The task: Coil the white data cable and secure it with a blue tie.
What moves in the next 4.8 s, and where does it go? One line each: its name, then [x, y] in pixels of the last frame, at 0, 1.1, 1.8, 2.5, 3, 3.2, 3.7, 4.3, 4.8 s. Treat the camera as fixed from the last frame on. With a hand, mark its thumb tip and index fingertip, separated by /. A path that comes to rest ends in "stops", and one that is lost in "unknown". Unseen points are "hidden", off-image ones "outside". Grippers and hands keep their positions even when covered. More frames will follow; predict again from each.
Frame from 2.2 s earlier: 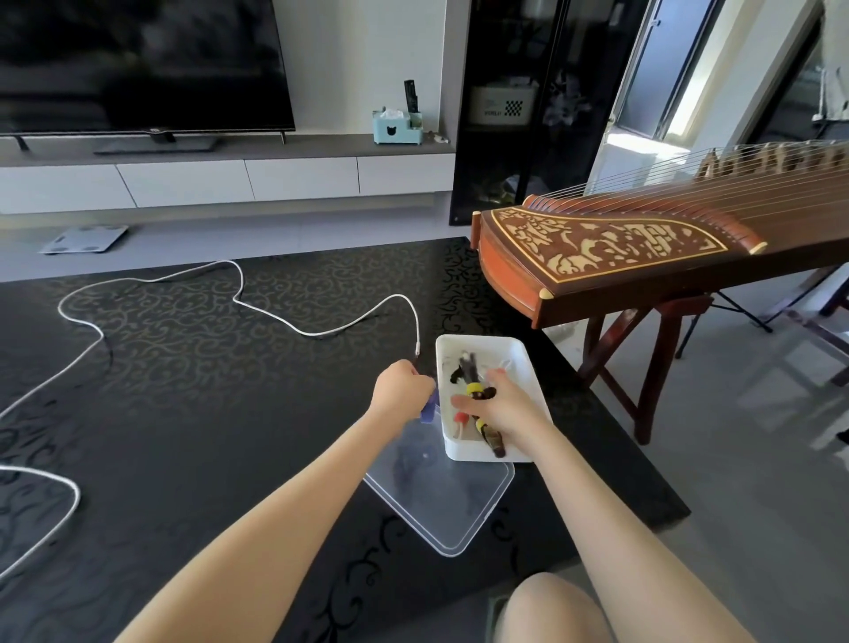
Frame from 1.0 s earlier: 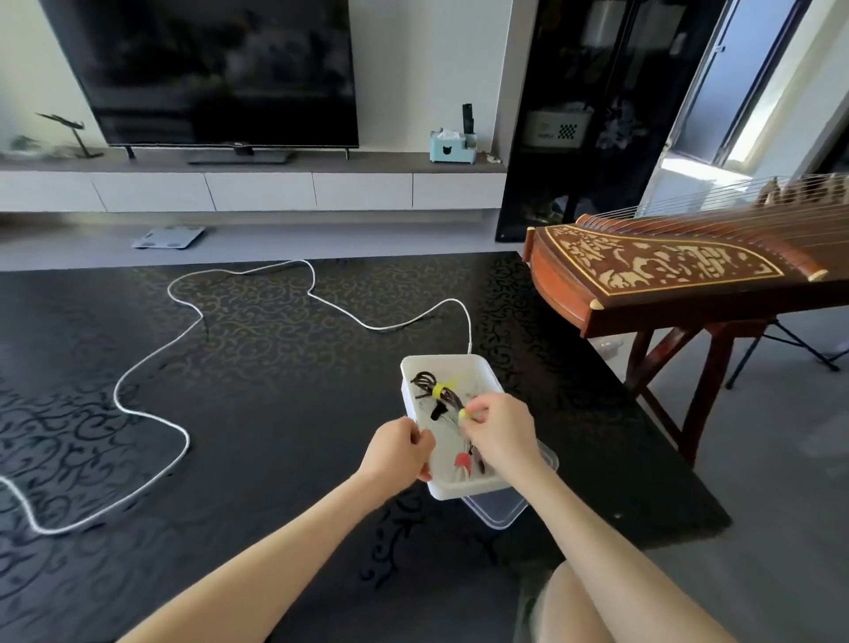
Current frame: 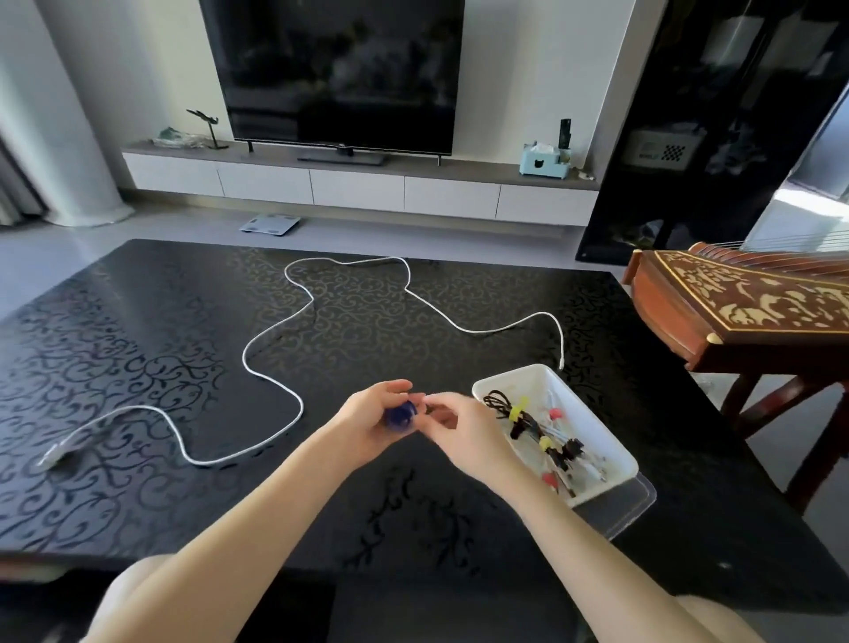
white data cable: [305, 294] [339, 325] [372, 293] [334, 330] [304, 359] [310, 364] [286, 372] [277, 360] [268, 341]
blue cable tie: [401, 415] [424, 424] stops
blue cable tie: [401, 415] [428, 422] stops
left hand: [404, 402]/[414, 389] [282, 338]/[280, 351] [268, 224]/[311, 234] [265, 146]/[301, 137] [278, 178]/[339, 250] [285, 250]/[316, 260] [252, 351]/[276, 312] [224, 340]/[240, 325] [204, 304]/[205, 255]
right hand: [414, 417]/[415, 400] [335, 314]/[331, 328] [426, 325]/[391, 307] [385, 387]/[364, 397] [324, 349]/[313, 347] [296, 297]/[291, 294] [270, 351]/[273, 351] [278, 303]/[277, 341] [251, 356]/[258, 399]

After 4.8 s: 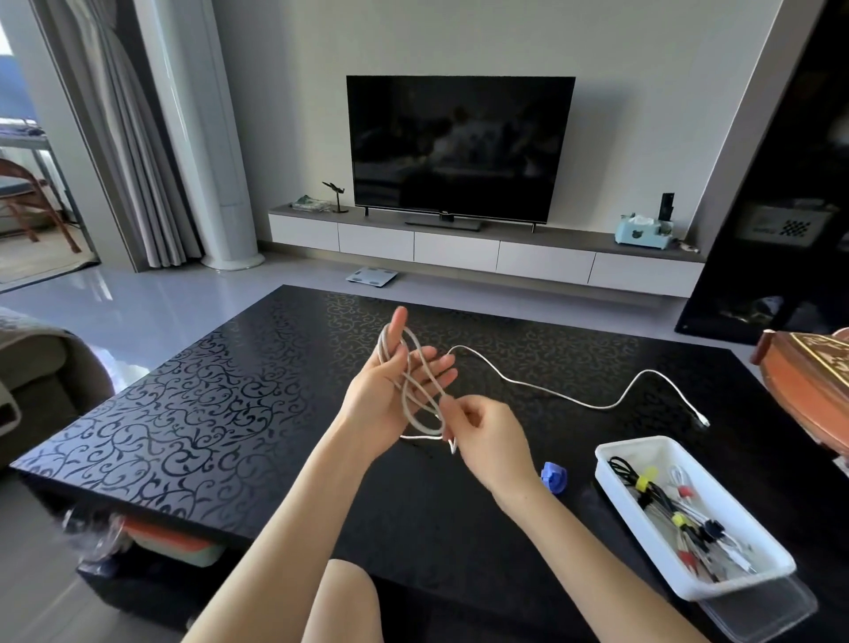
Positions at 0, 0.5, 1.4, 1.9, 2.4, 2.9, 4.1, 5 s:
white data cable: [414, 382] [384, 349] [425, 391] [444, 403] [406, 413] [400, 394] [436, 427] [445, 363]
left hand: [408, 348]/[415, 311] [370, 289]/[346, 254] [460, 382]/[447, 337] [440, 399]/[475, 403] [418, 366]/[444, 366] [410, 345]/[425, 312] [482, 385]/[496, 402] [415, 297]/[440, 313]
right hand: [441, 393]/[442, 430] [446, 440]/[442, 442] [455, 374]/[455, 354] [458, 396]/[464, 418] [468, 395]/[467, 380] [448, 423]/[436, 438] [473, 360]/[481, 350] [506, 369]/[474, 395]

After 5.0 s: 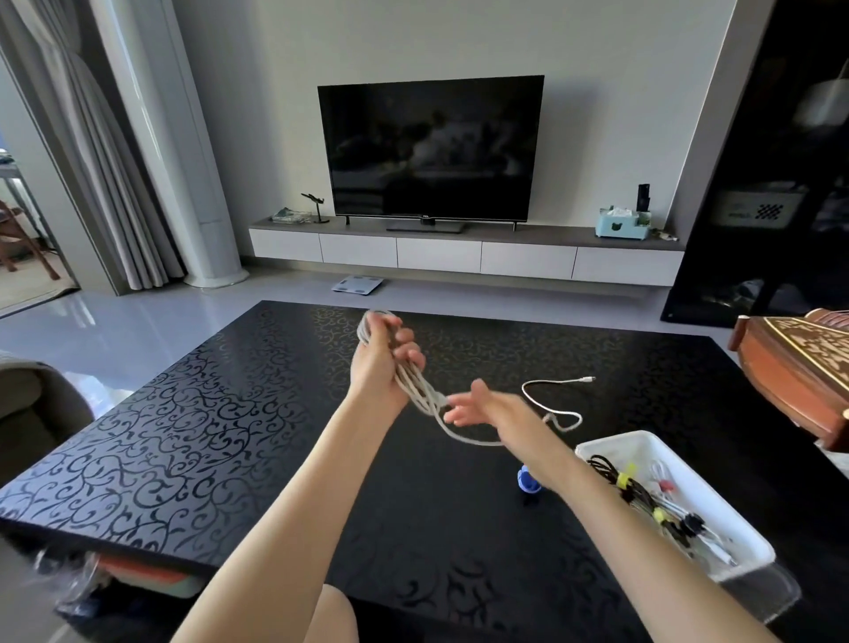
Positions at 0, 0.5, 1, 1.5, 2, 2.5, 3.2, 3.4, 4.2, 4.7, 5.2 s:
white data cable: [409, 375] [320, 315] [359, 303] [389, 366] [382, 331] [395, 355] [432, 493] [441, 501] [472, 465] [464, 440] [506, 461]
left hand: [376, 310]/[400, 324] [283, 220]/[298, 257] [334, 193]/[391, 210] [434, 299]/[478, 289] [362, 262]/[374, 222] [361, 278]/[367, 262] [459, 380]/[505, 452] [518, 454]/[541, 441] [476, 386]/[497, 366] [470, 365]/[483, 350] [521, 390]/[533, 423]
right hand: [469, 378]/[442, 405] [506, 344]/[506, 347] [438, 197]/[427, 195] [442, 255]/[443, 256] [474, 380]/[455, 387] [478, 463]/[463, 483] [492, 424]/[535, 400] [489, 383]/[508, 379] [490, 444]/[487, 448] [468, 460]/[466, 490] [494, 495]/[490, 514]

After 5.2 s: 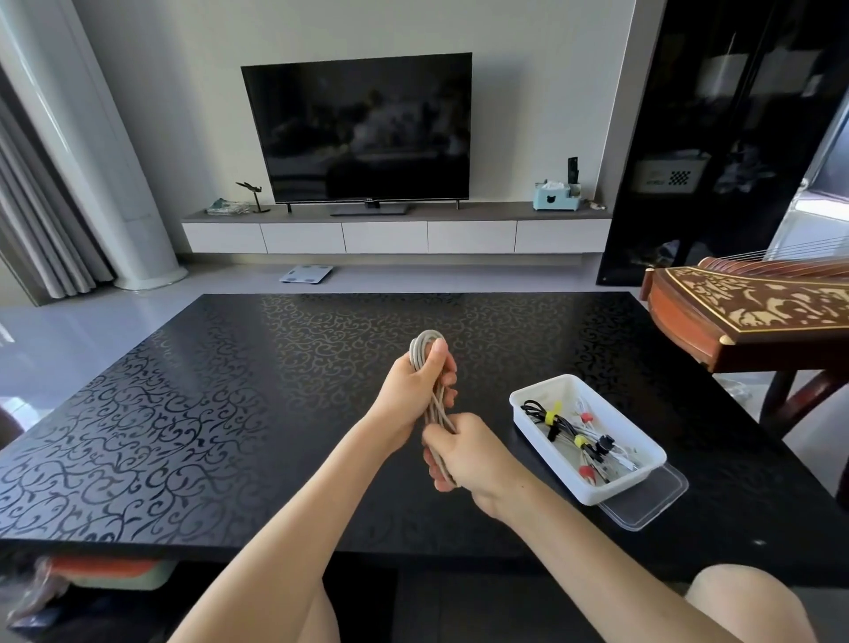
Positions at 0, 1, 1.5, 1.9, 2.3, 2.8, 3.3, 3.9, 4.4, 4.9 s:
white data cable: [435, 402] [441, 415] [409, 436] [426, 438] [403, 436] [445, 435] [451, 449] [450, 441] [467, 447] [464, 448]
blue cable tie: [470, 426] [470, 426] [469, 423] [465, 422] [492, 416] [482, 417] [489, 406] [496, 394] [559, 391] [495, 376]
blue cable tie: [468, 426] [468, 426] [469, 424] [465, 422] [428, 427] [390, 427] stops
left hand: [445, 340]/[457, 367] [435, 374]/[454, 401] [403, 384]/[418, 422] [456, 408]/[449, 430] [424, 416]/[427, 430] [474, 427]/[463, 426] [490, 443]/[464, 440] [501, 436]/[485, 430] [513, 443]/[513, 452] [451, 355]/[509, 442]
right hand: [427, 432]/[423, 447] [427, 432]/[413, 451] [467, 462]/[478, 449] [472, 429]/[466, 429] [497, 422]/[484, 422] [488, 413]/[475, 389] [498, 391]/[485, 376] [505, 384]/[493, 374] [572, 338]/[562, 360] [505, 391]/[510, 413]

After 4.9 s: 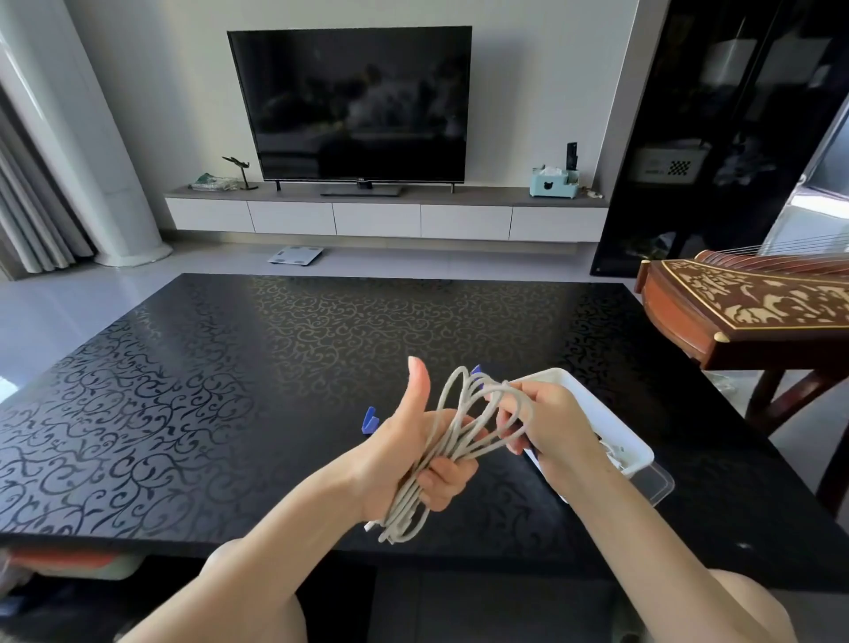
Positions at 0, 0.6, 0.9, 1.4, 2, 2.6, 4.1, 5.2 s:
white data cable: [440, 451] [453, 413] [451, 388] [464, 386] [469, 420] [493, 442] [498, 456] [500, 468]
blue cable tie: [478, 373] [439, 362] [432, 344] [460, 423] [478, 418] [482, 421] [487, 439] [536, 441]
left hand: [428, 351]/[489, 448] [455, 365]/[474, 398] [443, 345]/[466, 378] [446, 370]/[440, 397] [467, 377]/[475, 410] [467, 408]/[487, 419] [477, 422]/[476, 447] [516, 426]/[527, 470]
right hand: [488, 388]/[493, 413] [474, 397]/[451, 397] [463, 403]/[445, 420] [450, 438]/[436, 423] [484, 395]/[479, 392] [486, 406]/[484, 400] [495, 408]/[497, 419] [536, 393]/[536, 399]

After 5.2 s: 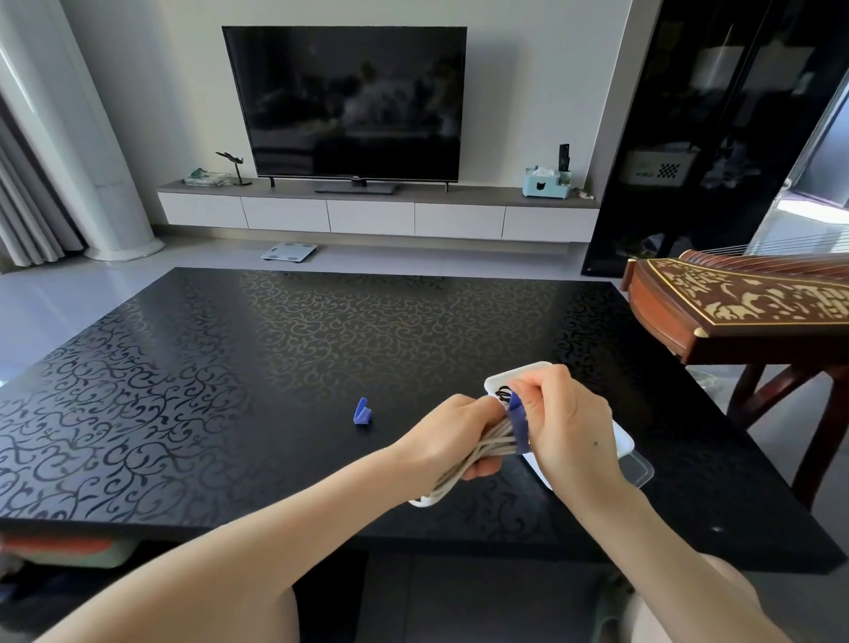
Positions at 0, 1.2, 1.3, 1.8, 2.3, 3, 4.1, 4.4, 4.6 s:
white data cable: [484, 448] [523, 459] [542, 459] [516, 468] [507, 455] [495, 437] [501, 376] [447, 377] [411, 385]
blue cable tie: [517, 422] [532, 430] [533, 433] [531, 444] [521, 449] [530, 431] [527, 369] [467, 406] [425, 426]
left hand: [500, 410]/[509, 451] [520, 422]/[514, 467] [528, 443]/[508, 480] [531, 477]/[503, 483] [516, 451]/[513, 488] [516, 401]/[522, 434] [456, 377]/[487, 399] [462, 402]/[467, 389] [427, 380]/[436, 381]
right hand: [519, 377]/[519, 384] [535, 375]/[535, 394] [537, 377]/[538, 396] [524, 386]/[528, 406] [522, 408]/[525, 416] [539, 443]/[542, 445] [533, 362]/[515, 364] [466, 393]/[455, 403] [429, 411]/[415, 424]

